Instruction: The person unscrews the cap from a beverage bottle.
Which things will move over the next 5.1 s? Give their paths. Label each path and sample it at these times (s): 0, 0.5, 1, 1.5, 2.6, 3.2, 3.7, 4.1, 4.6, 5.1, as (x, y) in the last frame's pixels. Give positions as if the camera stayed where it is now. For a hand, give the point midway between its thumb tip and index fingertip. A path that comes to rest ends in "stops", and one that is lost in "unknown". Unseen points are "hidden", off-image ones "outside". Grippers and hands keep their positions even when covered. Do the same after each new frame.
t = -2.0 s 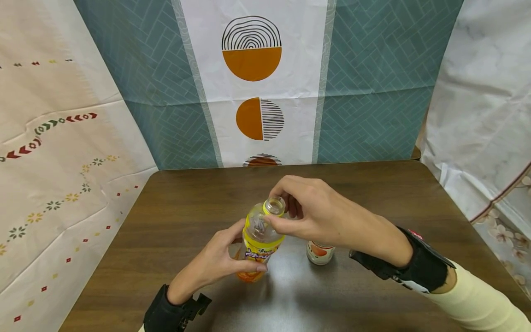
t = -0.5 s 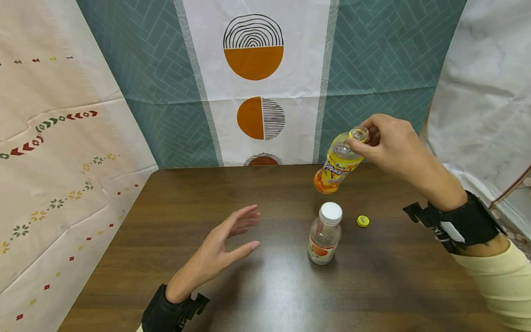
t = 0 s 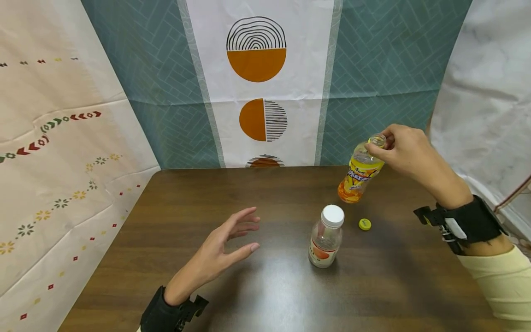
yellow-labeled iced tea bottle: (362, 171) (370, 179) stops
right hand: (374, 145) (380, 156) (381, 159) (380, 158) (375, 160) (343, 194) (329, 214) (327, 221) (328, 221) (326, 216)

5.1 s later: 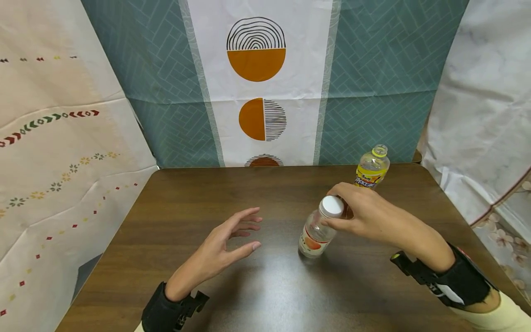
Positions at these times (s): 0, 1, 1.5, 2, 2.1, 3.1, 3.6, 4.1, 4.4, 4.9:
clear bottle with fruit label: (319, 230) (302, 231) (288, 235) (266, 241) (265, 242) (261, 237) (260, 234) (259, 236) (260, 241) (260, 246)
white bottle cap: (332, 206) (318, 207) (304, 213) (289, 221) (286, 221) (284, 212) (286, 205) (283, 205) (278, 213) (276, 218)
left hand: (256, 227) (263, 232) (266, 234) (269, 238) (269, 241) (265, 246) (262, 241) (265, 243) (268, 244) (271, 250)
right hand: (325, 214) (312, 218) (297, 224) (280, 232) (277, 234) (282, 210) (282, 208) (277, 210) (274, 219) (274, 225)

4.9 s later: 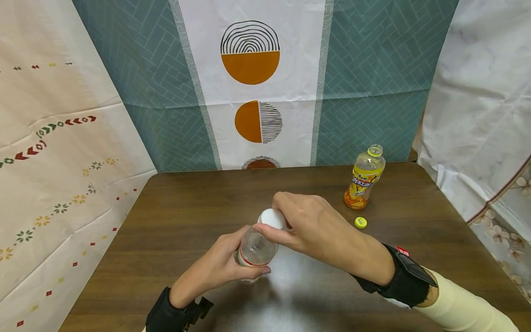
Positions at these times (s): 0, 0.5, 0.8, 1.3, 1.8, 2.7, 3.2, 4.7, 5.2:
clear bottle with fruit label: (256, 249) (259, 260) (260, 264) (261, 267) (259, 256) (254, 247) (256, 249) (261, 254) (260, 250)
white bottle cap: (271, 220) (268, 232) (270, 239) (273, 244) (270, 225) (268, 217) (269, 219) (276, 224) (276, 220)
left hand: (267, 252) (267, 264) (268, 270) (267, 275) (267, 262) (265, 251) (265, 255) (267, 261) (269, 256)
right hand: (269, 228) (263, 240) (264, 249) (267, 253) (268, 224) (270, 229) (269, 229) (277, 233) (275, 230)

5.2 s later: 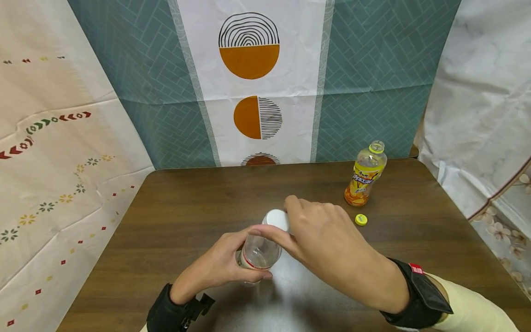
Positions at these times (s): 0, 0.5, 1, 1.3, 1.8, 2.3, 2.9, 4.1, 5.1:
white bottle cap: (276, 220) (276, 222) (280, 225) (283, 229) (284, 227) (282, 218) (280, 221) (297, 211) (365, 193)
left hand: (269, 256) (267, 258) (268, 265) (269, 267) (270, 265) (270, 256) stops
right hand: (276, 231) (274, 228) (272, 232) (276, 236) (269, 219) (280, 230) (278, 226) (288, 211) (357, 197)

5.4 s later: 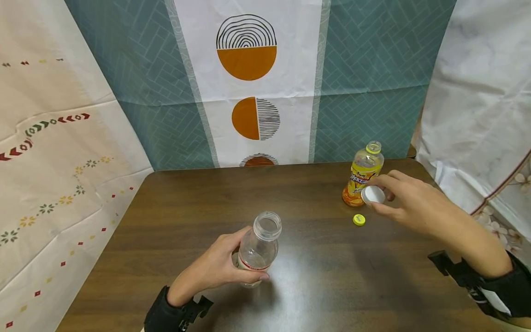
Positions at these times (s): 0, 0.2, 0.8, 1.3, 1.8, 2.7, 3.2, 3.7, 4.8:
white bottle cap: (373, 195) (378, 197) (394, 208) (396, 213) (394, 218) (397, 219) stops
right hand: (368, 197) (375, 198) (392, 208) (394, 214) (393, 220) (398, 218) (398, 206) (373, 196) (258, 231)

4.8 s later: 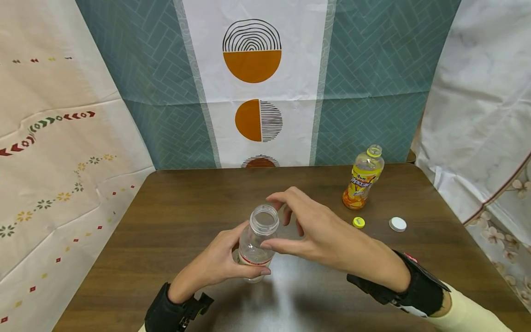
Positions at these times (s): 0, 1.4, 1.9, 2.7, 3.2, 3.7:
clear bottle with fruit label: (257, 243) (319, 216) (370, 202) (413, 183) (410, 180) (404, 184)
left hand: (266, 248) (265, 244) (262, 241) (259, 239) stops
right hand: (263, 227) (327, 199) (383, 183) (433, 160) (425, 162) (416, 166)

